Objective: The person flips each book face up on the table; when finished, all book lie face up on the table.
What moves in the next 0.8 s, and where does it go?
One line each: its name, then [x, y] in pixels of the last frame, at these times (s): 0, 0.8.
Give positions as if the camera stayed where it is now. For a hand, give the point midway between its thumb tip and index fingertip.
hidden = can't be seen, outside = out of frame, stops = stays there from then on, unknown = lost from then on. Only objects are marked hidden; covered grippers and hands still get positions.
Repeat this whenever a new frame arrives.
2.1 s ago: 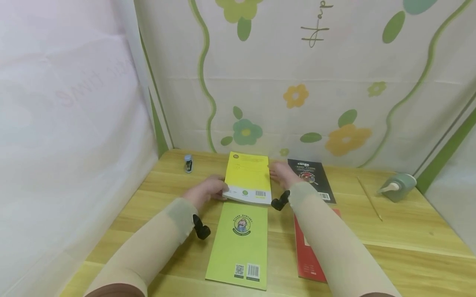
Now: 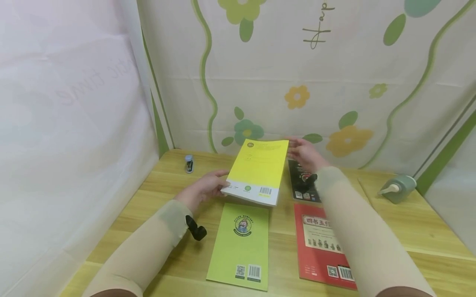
left hand: [231, 178] [240, 182]

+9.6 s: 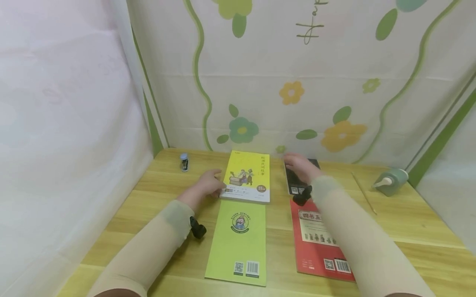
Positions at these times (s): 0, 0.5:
left hand: [223, 179] [252, 175]
right hand: [284, 157] [318, 161]

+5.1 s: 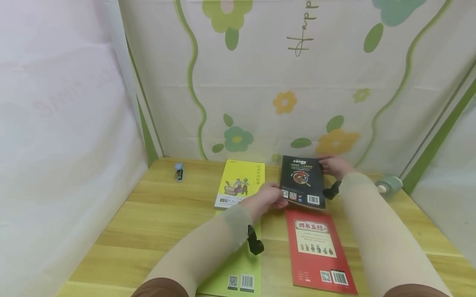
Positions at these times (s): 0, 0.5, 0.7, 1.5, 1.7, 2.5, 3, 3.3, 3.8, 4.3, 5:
black book with illustrated cover: [302, 180] [305, 178] [307, 179] [311, 180] [311, 179] [310, 176] [310, 175] [308, 174] [308, 174] [307, 177] [311, 187]
right hand: [321, 161] [325, 156] [329, 157] [333, 158] [334, 158] [333, 157] [333, 155] [333, 153] [333, 155] [329, 156] [326, 159]

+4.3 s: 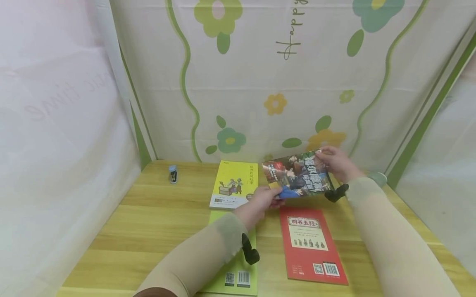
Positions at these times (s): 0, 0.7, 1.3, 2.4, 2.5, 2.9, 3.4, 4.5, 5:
black book with illustrated cover: [297, 175] [302, 184] [309, 197] [298, 183] [297, 183] [294, 180] [292, 179] [290, 182] [288, 180]
left hand: [284, 191] [279, 187] [280, 198] [272, 190] stops
right hand: [318, 154] [315, 157] [312, 164] [323, 171] [324, 172] [324, 170] [320, 167] [307, 169] [302, 171]

